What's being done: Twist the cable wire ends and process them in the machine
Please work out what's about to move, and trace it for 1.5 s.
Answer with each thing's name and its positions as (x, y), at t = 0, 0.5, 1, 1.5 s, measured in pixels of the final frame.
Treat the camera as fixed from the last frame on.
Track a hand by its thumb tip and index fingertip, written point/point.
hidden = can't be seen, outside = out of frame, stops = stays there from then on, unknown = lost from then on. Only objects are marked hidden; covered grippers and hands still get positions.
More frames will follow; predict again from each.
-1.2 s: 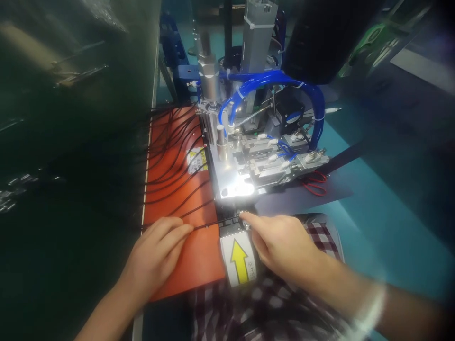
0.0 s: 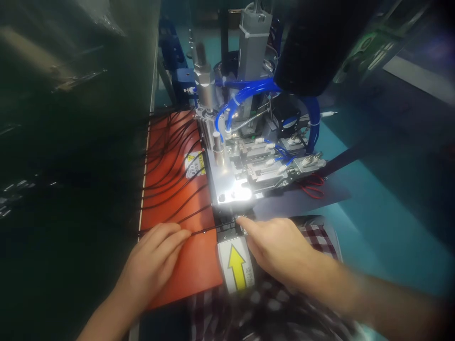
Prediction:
right hand: (254, 234)/(240, 223) (249, 235)/(235, 227) (244, 211)/(254, 227) (274, 224)/(272, 240)

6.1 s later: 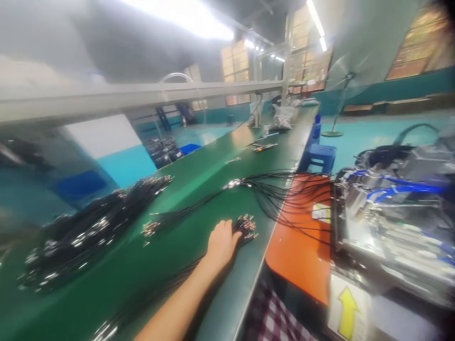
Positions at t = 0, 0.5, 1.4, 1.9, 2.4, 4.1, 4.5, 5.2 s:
black cable with stripped wire ends: hidden (275, 265) (324, 320) (323, 320) (324, 315) (320, 311) (358, 298) (360, 290)
bundle of black cables: (181, 277) (214, 269) (214, 269) (214, 269) (214, 269) (228, 199) (254, 218) (254, 218)
left hand: (239, 235)/(236, 226) (273, 265)/(274, 267) (326, 327)/(321, 339) (321, 327)/(317, 338) (320, 322)/(314, 331) (233, 208)/(231, 212) (343, 291)/(348, 281) (354, 297)/(356, 298)

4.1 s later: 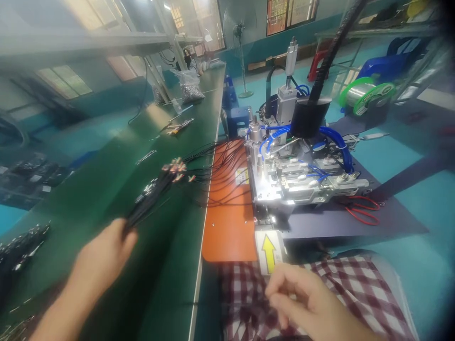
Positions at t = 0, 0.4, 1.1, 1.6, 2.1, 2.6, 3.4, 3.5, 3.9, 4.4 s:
black cable with stripped wire ends: (238, 305) (264, 264) (267, 249) (268, 247) (287, 263) (294, 270) (303, 292) (301, 287) (295, 274) (291, 271)
bundle of black cables: (122, 230) (171, 228) stops
left hand: (129, 242)/(131, 245) (251, 270)/(255, 252) (265, 259)/(267, 258) (266, 254)/(269, 256) (287, 269)/(289, 274) (290, 275)/(295, 273) (305, 295)/(303, 308) (306, 292)/(299, 302) (299, 279)/(290, 293) (296, 276)/(289, 288)
right hand: (270, 298)/(272, 303) (279, 260)/(282, 261) (287, 260)/(274, 242) (281, 248)/(277, 245) (296, 261)/(298, 271) (303, 269)/(301, 275) (304, 277)/(304, 292) (305, 272)/(302, 279) (316, 280)/(302, 266) (318, 288)/(300, 272)

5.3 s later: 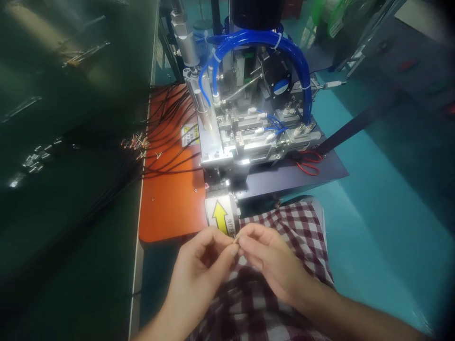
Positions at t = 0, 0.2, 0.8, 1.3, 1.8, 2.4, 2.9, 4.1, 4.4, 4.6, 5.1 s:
black cable with stripped wire ends: (235, 241) (232, 238) (229, 241) (232, 242) (232, 243) (230, 244) (230, 241) (233, 248) (234, 251) (237, 259) (237, 261)
left hand: (239, 247)/(233, 259) (233, 243)/(231, 250) (224, 240)/(224, 248) (234, 243)/(233, 243) (230, 243)/(228, 250) (229, 247)/(228, 249) (230, 245)/(228, 247) (233, 251)/(231, 254) (237, 254)/(231, 259) (242, 261)/(233, 265) (241, 260)/(235, 266)
right hand: (238, 238)/(241, 248) (236, 238)/(243, 252) (236, 246)/(242, 263) (240, 246)/(246, 263) (241, 249)/(238, 248) (246, 244)/(245, 245) (245, 246)/(239, 247) (237, 250)/(239, 253) (239, 251)/(241, 254) (244, 250)/(243, 263) (243, 230)/(240, 236)

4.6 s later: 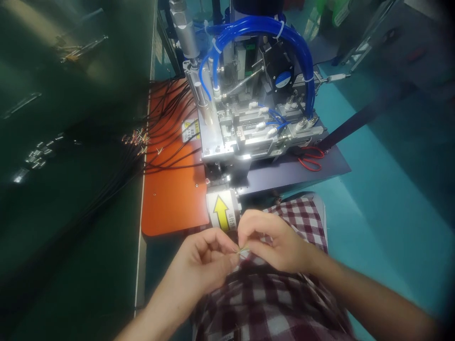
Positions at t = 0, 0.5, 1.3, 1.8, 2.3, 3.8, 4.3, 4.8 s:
black cable with stripped wire ends: (238, 252) (238, 254) (226, 233) (224, 233) (226, 235) (232, 245) stops
left hand: (243, 253)/(234, 258) (242, 253)/(236, 259) (226, 231)/(224, 238) (224, 234)/(222, 236) (224, 237)/(224, 240) (232, 249)/(233, 250) (234, 251)/(234, 255) (232, 250)/(233, 252)
right hand: (245, 243)/(243, 255) (244, 224)/(241, 229) (232, 227)/(234, 241) (228, 233)/(230, 239) (237, 228)/(236, 236) (246, 237)/(244, 242) (245, 239)/(245, 248) (243, 239)/(245, 249)

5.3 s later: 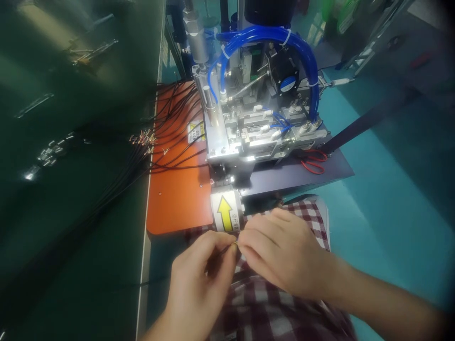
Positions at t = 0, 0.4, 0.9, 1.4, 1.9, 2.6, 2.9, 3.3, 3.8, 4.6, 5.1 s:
black cable with stripped wire ends: (235, 244) (235, 242) (234, 236) (230, 227) (225, 223) (219, 175) (226, 175) stops
left hand: (234, 252)/(237, 250) (233, 252)/(233, 247) (232, 237)/(230, 241) (232, 234)/(231, 236) (228, 229)/(230, 229) (223, 175)/(222, 184) (232, 174)/(232, 182) (232, 176)/(232, 177) (230, 174)/(230, 180) (229, 176)/(227, 181) (229, 175)/(225, 182)
right hand: (248, 242)/(251, 252) (248, 241)/(251, 251) (245, 232)/(246, 243) (235, 227)/(234, 237) (234, 220)/(233, 232) (227, 175)/(224, 175) (234, 172)/(233, 179) (235, 171)/(235, 179) (237, 171)/(235, 179) (236, 173)/(234, 178) (233, 176)/(232, 180)

